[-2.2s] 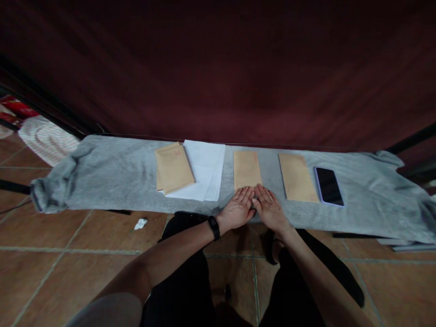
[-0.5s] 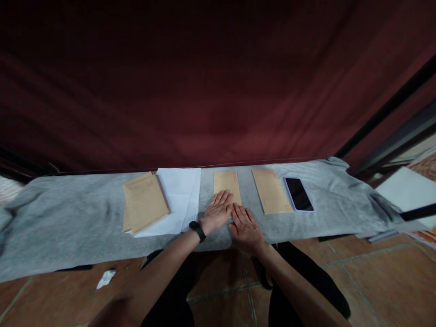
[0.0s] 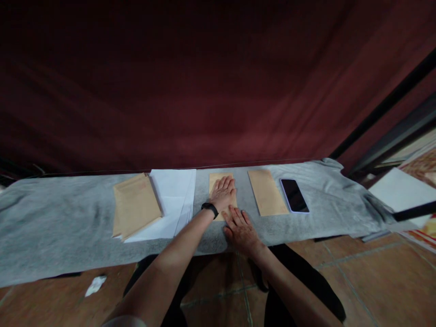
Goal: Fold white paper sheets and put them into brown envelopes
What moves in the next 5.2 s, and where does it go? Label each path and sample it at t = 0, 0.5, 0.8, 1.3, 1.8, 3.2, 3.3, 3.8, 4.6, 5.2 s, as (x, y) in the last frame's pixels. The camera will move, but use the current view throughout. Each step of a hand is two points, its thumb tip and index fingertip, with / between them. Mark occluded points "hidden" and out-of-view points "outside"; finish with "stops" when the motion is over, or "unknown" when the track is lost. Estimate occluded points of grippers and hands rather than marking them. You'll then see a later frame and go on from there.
brown envelope: (223, 194) (223, 194) (222, 196) (221, 199) (221, 198) (223, 192) (224, 192) (249, 185) (267, 190) (267, 190)
left hand: (234, 190)/(234, 181) (229, 206)/(231, 195) (227, 228)/(228, 211) (226, 237)/(225, 218) (226, 242)/(221, 220) (215, 222)/(220, 220) (217, 223)/(222, 221) (226, 221)/(229, 216) (222, 220)/(224, 222) (222, 221)/(225, 223)
right hand: (226, 229)/(224, 213) (228, 232)/(224, 218) (231, 233)/(229, 216) (224, 236)/(225, 218) (230, 239)/(233, 219) (237, 213)/(237, 214) (234, 213)/(232, 216) (254, 205)/(256, 210) (274, 207)/(277, 212) (274, 208)/(275, 213)

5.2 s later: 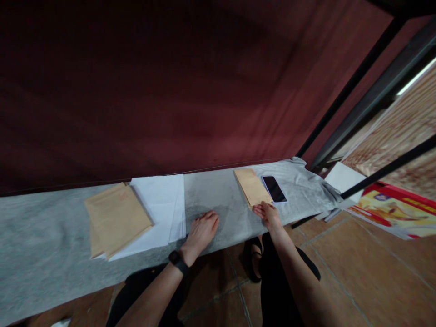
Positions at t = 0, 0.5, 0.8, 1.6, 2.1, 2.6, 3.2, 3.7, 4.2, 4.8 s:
white paper sheet: (157, 212) (157, 212) (157, 212) (157, 212) (157, 212) (153, 210) (154, 208) (156, 207) (157, 207) (191, 209)
left hand: (217, 220)/(218, 222) (216, 222)/(218, 224) (216, 222)/(217, 224) (216, 222)/(217, 224) (192, 214)/(191, 208) (167, 219)/(168, 212) (169, 215)/(169, 210) (168, 212)/(167, 200) (166, 209)/(161, 210) (211, 210)/(211, 209)
right hand: (260, 202)/(262, 206) (260, 205)/(261, 206) (261, 207)/(262, 208) (250, 213)/(252, 203) (249, 211)/(250, 202) (225, 209)/(221, 205) (214, 217)/(206, 216) (215, 216)/(205, 216) (214, 216)/(205, 216) (213, 204)/(209, 200)

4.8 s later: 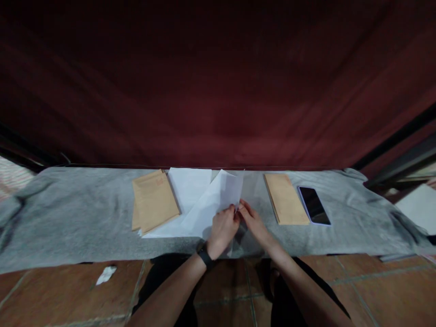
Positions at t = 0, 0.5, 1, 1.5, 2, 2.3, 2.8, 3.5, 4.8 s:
white paper sheet: (215, 207) (238, 204) stops
left hand: (235, 213)/(235, 212) (222, 203)/(220, 192) (238, 215)/(239, 199) (233, 217)/(230, 202) (237, 228)/(238, 211) (235, 231)/(236, 213) (232, 243)/(228, 223) (236, 195)/(237, 185) (236, 221)/(233, 206)
right hand: (239, 207)/(234, 202) (254, 201)/(252, 197) (243, 208)/(243, 195) (244, 217)/(247, 202) (247, 222)/(247, 206) (239, 233)/(239, 216) (256, 238)/(258, 219) (237, 193)/(235, 186) (244, 216)/(244, 202)

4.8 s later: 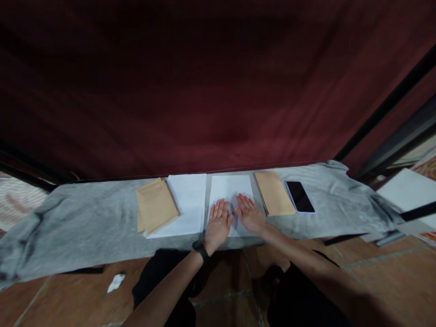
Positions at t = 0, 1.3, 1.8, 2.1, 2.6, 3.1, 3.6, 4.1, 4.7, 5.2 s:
white paper sheet: (232, 203) (233, 201) (234, 210) (235, 212) (234, 206) (232, 199) (232, 180) (233, 202) stops
left hand: (229, 217)/(227, 204) (218, 234)/(224, 225) (214, 234)/(217, 231) (215, 227)/(214, 229) (214, 214)/(212, 219) (212, 204)/(211, 210) (204, 173)/(201, 177) (215, 184)/(211, 186) (245, 236)/(245, 217) (237, 237)/(240, 223)
right hand: (236, 211)/(236, 200) (249, 235)/(243, 222) (257, 226)/(251, 227) (257, 221)/(259, 227) (255, 209)/(256, 215) (250, 200)/(246, 198) (260, 190)/(260, 194) (255, 201)/(254, 205) (256, 202)/(256, 203) (245, 214)/(244, 205)

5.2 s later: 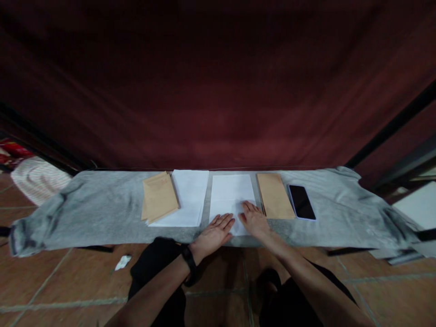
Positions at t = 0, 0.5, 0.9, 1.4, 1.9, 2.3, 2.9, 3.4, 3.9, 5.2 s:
left hand: (231, 235)/(236, 223) (226, 234)/(234, 226) (230, 230)/(233, 222) (235, 214)/(228, 200) (227, 214)/(218, 202) (227, 214)/(217, 203) (227, 214)/(217, 203) (241, 197)/(236, 187) (226, 183)/(220, 176) (226, 201)/(223, 191)
right hand: (242, 214)/(242, 205) (236, 219)/(236, 207) (236, 216)/(235, 204) (237, 217)/(235, 205) (244, 224)/(246, 209) (252, 238)/(254, 221) (239, 214)/(238, 203) (238, 211)/(238, 201) stops

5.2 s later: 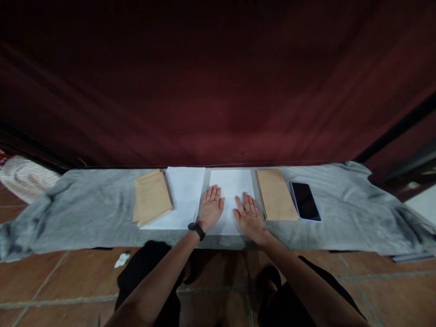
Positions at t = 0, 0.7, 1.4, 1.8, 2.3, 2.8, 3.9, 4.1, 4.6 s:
white paper sheet: (230, 199) (230, 199) (230, 201) (230, 200) (226, 206) (227, 209) stops
left hand: (223, 200)/(220, 190) (227, 236)/(231, 221) (219, 234)/(228, 226) (211, 232)/(221, 221) (201, 226)/(203, 228) (200, 221)/(196, 227) (206, 205)/(205, 210) (207, 202)/(207, 204) (209, 199)/(207, 199)
right hand: (235, 211)/(237, 198) (230, 223)/(229, 208) (236, 228)/(232, 214) (239, 237)/(233, 217) (248, 221)/(249, 227) (248, 221)/(248, 223) (249, 210)/(248, 210) (250, 208)/(250, 209) (248, 207)/(253, 204)

